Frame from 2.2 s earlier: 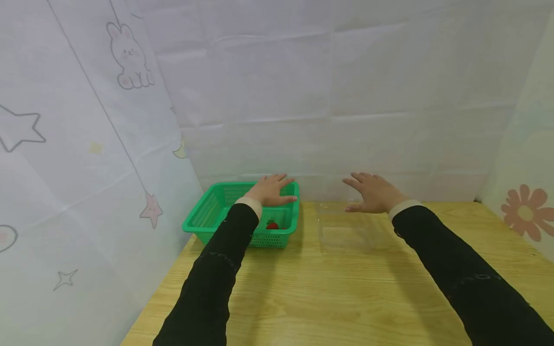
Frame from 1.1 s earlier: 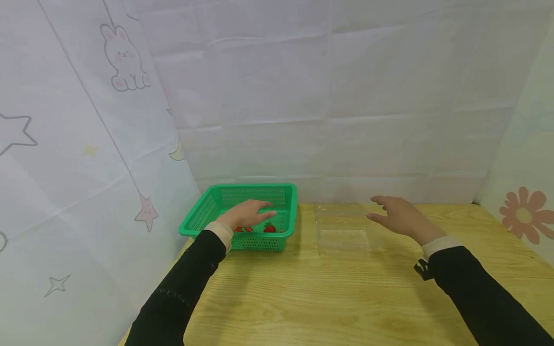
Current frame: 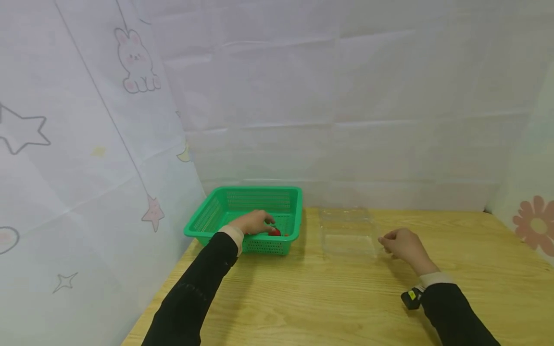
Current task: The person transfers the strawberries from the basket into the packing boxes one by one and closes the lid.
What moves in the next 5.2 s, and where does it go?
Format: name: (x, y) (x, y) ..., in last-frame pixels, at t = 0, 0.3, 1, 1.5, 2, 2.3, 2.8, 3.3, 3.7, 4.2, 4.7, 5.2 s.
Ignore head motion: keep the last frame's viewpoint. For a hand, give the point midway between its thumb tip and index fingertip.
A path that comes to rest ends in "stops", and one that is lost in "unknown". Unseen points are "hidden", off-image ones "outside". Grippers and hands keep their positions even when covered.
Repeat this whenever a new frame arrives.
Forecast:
large red strawberry: (275, 233) (275, 233) (277, 232) (277, 231) (277, 215) (299, 209) (345, 227) (360, 240) (364, 247) stops
left hand: (281, 228) (285, 229) (287, 235) (285, 233) (286, 215) (308, 209) (354, 227) (368, 241) (373, 247) (375, 250) (373, 242) (343, 217)

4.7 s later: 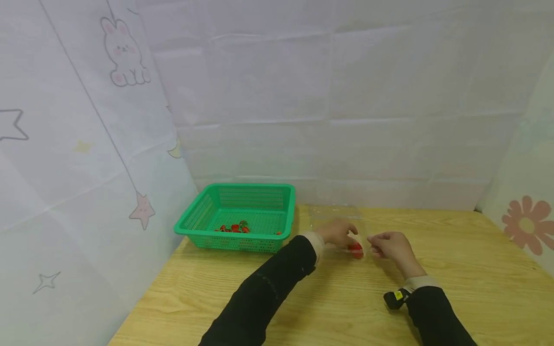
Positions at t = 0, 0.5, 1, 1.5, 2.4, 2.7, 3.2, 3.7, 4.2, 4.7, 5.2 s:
small red strawberry with leafy stem: (280, 234) (280, 234) (280, 234) (280, 234) hidden hidden (279, 231) (279, 228) (281, 219) (288, 203) (321, 210)
left hand: (364, 240) (335, 215) (296, 210) (285, 226) (288, 234) (286, 234) (287, 235) (289, 232) (289, 223) (295, 204) (328, 212)

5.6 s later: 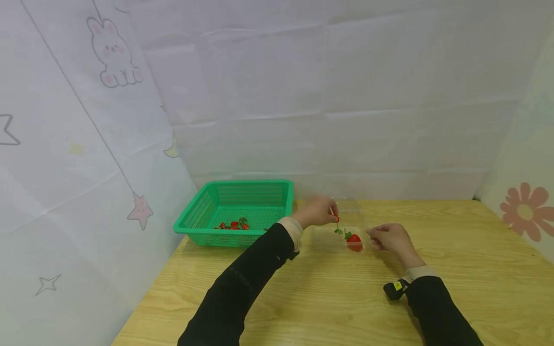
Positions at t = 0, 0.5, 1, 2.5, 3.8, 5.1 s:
small red strawberry with leafy stem: (336, 219) (338, 234) (339, 239) stops
left hand: (344, 221) (347, 235) (348, 240) (339, 220) (275, 225) (275, 233)

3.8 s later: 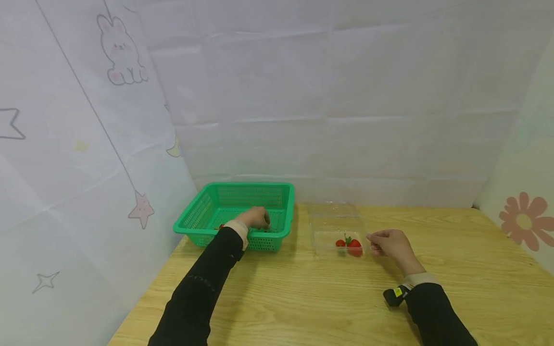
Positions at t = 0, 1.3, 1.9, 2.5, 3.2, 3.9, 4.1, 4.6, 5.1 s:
small red berry with thin stem: hidden hidden (265, 229) (270, 215) (306, 206) (332, 229) (330, 232) hidden hidden
left hand: (276, 227) (275, 235) (275, 234) (279, 216) (317, 212) (339, 238) (336, 237) (335, 240) (338, 244)

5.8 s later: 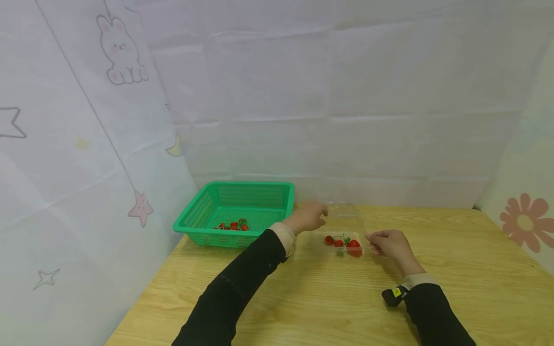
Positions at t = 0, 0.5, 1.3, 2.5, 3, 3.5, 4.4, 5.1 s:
red strawberry with dark green cap: hidden hidden hidden hidden hidden hidden (282, 205) (326, 209)
left hand: (333, 220) (289, 211) (269, 233) (271, 239) (271, 235) (270, 235) (290, 212) (335, 214)

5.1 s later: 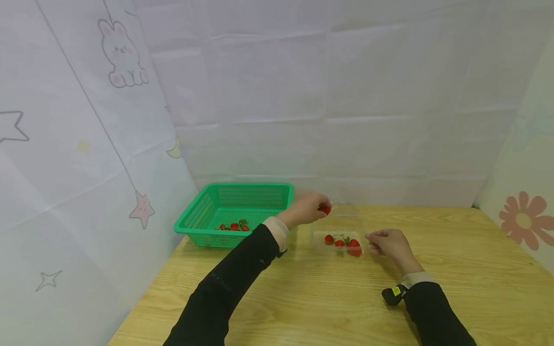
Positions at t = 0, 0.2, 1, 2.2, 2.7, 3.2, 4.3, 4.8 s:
red strawberry with dark green cap: (325, 209) (334, 215) (334, 230) hidden (326, 234) stops
left hand: (335, 214) (343, 220) (336, 233) (338, 235) (326, 218) (289, 212) (271, 238) (272, 236)

